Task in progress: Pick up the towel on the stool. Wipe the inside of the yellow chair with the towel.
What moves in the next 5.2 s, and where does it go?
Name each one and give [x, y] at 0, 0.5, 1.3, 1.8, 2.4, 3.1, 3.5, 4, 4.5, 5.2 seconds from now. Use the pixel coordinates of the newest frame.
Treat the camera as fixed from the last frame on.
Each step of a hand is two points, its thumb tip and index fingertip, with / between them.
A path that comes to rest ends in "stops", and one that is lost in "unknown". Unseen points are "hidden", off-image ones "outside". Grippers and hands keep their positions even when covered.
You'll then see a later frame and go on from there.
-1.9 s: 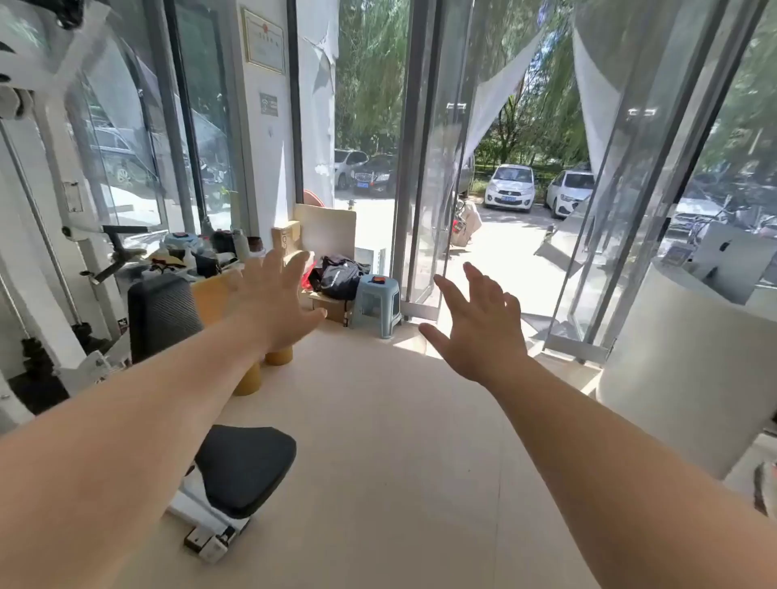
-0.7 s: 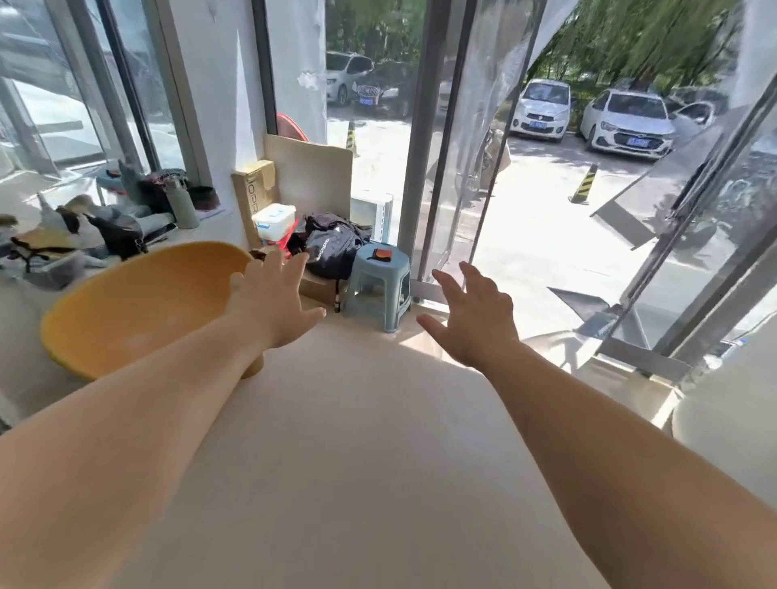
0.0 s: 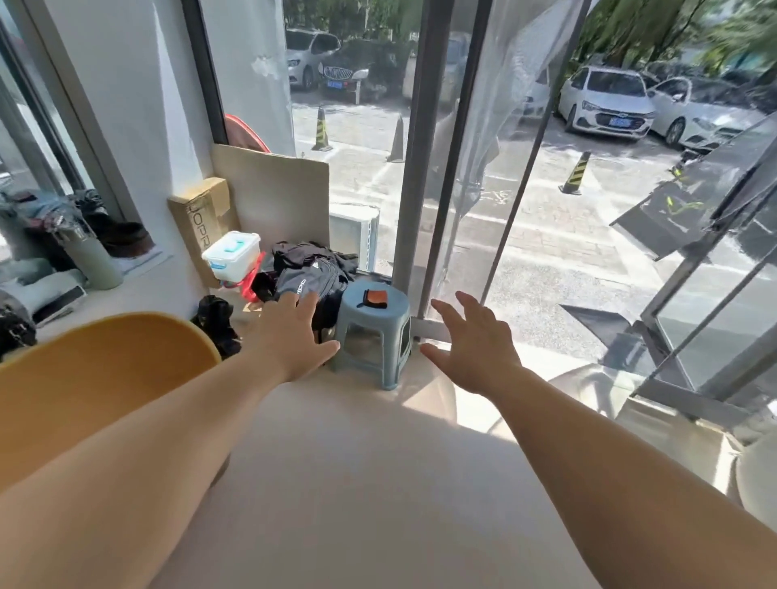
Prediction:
orange towel with black trim: [375, 298] [375, 298] [375, 298] [372, 296] [360, 283] [307, 259] [237, 326] [124, 389] [38, 453] [86, 501]
left hand: [339, 340]/[316, 291] [345, 262]/[326, 242] [343, 259]/[337, 259] [362, 293]/[357, 295] [361, 282]/[357, 281] [300, 250]/[287, 246] [219, 311]/[221, 304] [73, 385]/[77, 382] [10, 487]/[9, 486] [0, 560]/outside
right hand: [424, 341]/[436, 297] [399, 270]/[405, 251] [375, 261]/[381, 256] [373, 294]/[373, 289] [370, 277]/[363, 280] [312, 247]/[306, 252] [236, 305]/[217, 298] [121, 371]/[119, 370] [62, 429]/[64, 426] [79, 484]/[75, 484]

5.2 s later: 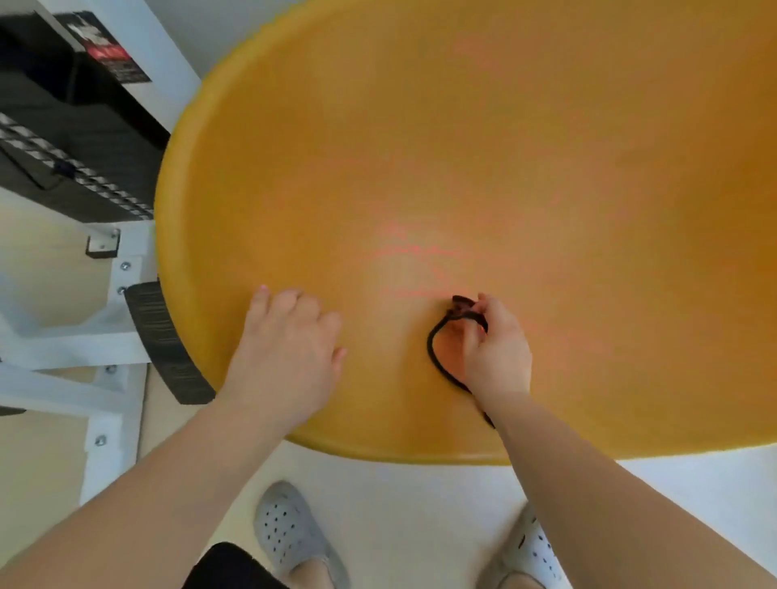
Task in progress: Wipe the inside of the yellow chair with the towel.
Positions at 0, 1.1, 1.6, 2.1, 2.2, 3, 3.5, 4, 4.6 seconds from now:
orange towel with black trim: [454, 347] [436, 321] [417, 336] [442, 321] [392, 354] [500, 278] [443, 290] [431, 298] [423, 314]
left hand: [337, 360]/[321, 335] [349, 366]/[320, 370] unknown
right hand: [472, 321]/[468, 310] [382, 348]/[393, 293] [373, 384]/[374, 317] [397, 360]/[402, 296] [364, 417]/[353, 349] [454, 298]/[469, 255] [422, 313]/[424, 270] [383, 304]/[390, 262] [380, 340]/[374, 287]

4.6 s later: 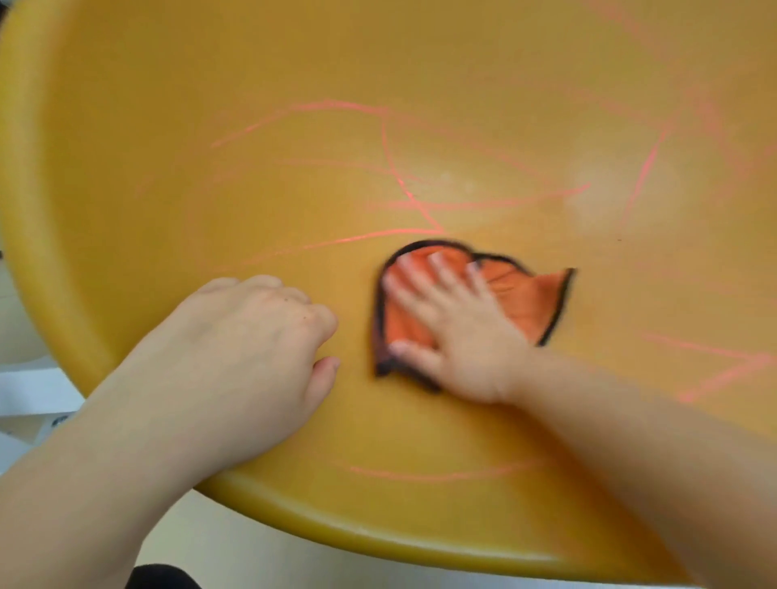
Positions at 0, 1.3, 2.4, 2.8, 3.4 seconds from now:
orange towel with black trim: [464, 306] [379, 366] [334, 329] [432, 253] [425, 244]
left hand: [342, 362]/[307, 359] [255, 343]/[207, 366] [173, 267]/[114, 168] [129, 268]/[37, 167] [60, 300]/[10, 172]
right hand: [397, 341]/[389, 270] [359, 456]/[306, 386] [248, 398]/[229, 303] [369, 255]/[378, 202] [359, 241]/[384, 193]

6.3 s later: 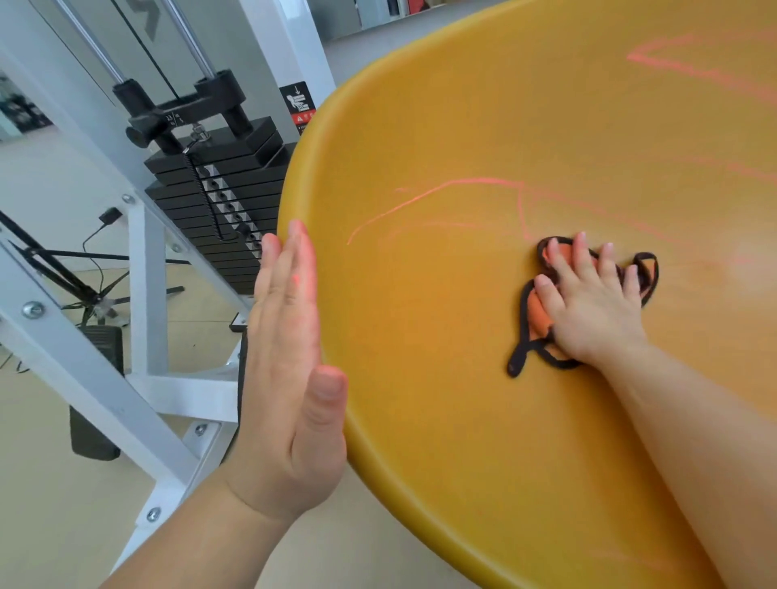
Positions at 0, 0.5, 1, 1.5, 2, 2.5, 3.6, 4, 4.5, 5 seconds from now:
orange towel with black trim: hidden [492, 341] [404, 356] [525, 362] [598, 411] [658, 390] [523, 392] [468, 334] [506, 261] [495, 244]

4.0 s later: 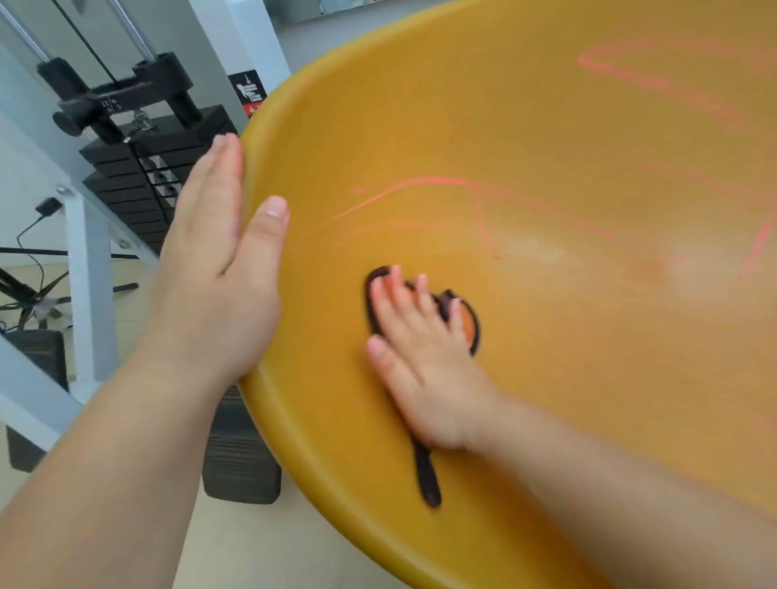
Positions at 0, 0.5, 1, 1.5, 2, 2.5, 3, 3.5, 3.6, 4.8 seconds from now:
orange towel with black trim: [422, 340] [464, 262] [453, 245] [424, 247] [367, 330] [363, 303] [346, 327] [339, 304] [382, 298] [483, 257]
left hand: [265, 195]/[221, 125] [280, 222]/[223, 137] [256, 217]/[220, 138] [230, 199]/[219, 144] [233, 206]/[223, 143] [235, 211]/[231, 146] [242, 212]/[232, 147] [241, 214]/[231, 149] [245, 211]/[232, 147] [264, 219]/[232, 140]
right hand: [365, 337]/[372, 276] [422, 226]/[452, 196] [419, 215]/[441, 175] [385, 242]/[396, 179] [342, 333]/[327, 258] [328, 297]/[335, 214] [323, 364]/[301, 274] [305, 340]/[298, 248] [353, 324]/[342, 241] [454, 289]/[441, 235]

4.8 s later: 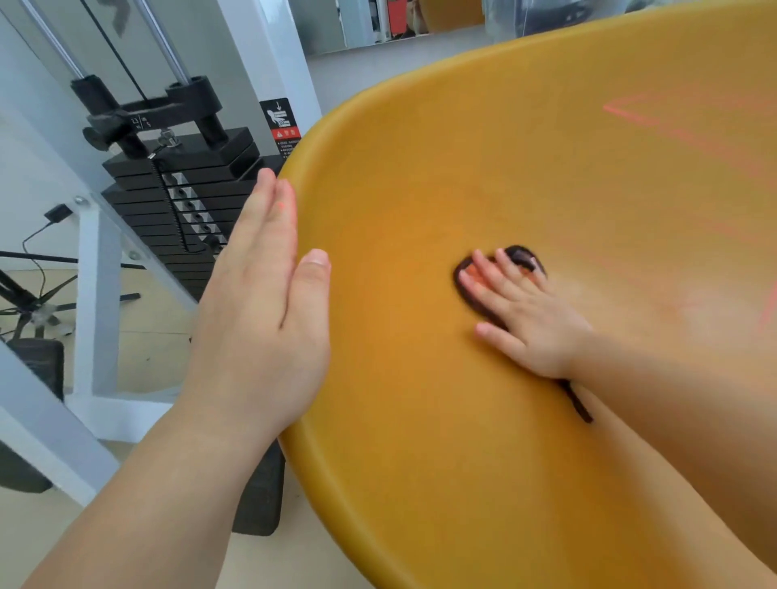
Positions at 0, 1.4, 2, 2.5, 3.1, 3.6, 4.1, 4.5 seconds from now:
orange towel with black trim: [507, 291] [635, 297] [586, 234] [562, 201] [537, 202] [458, 336] [544, 408] outside
left hand: [312, 251]/[281, 171] [467, 386]/[422, 338] [393, 196]/[414, 117] [393, 121]/[406, 67] [392, 122]/[400, 78] [391, 150]/[398, 81] [458, 272]/[467, 197] [592, 461]/[574, 398]
right hand: [478, 322]/[464, 267] [557, 279]/[581, 241] [533, 198]/[581, 186] [506, 204]/[537, 160] [486, 224]/[501, 176] [426, 388]/[409, 313] [487, 449]/[477, 375] outside/[733, 435]

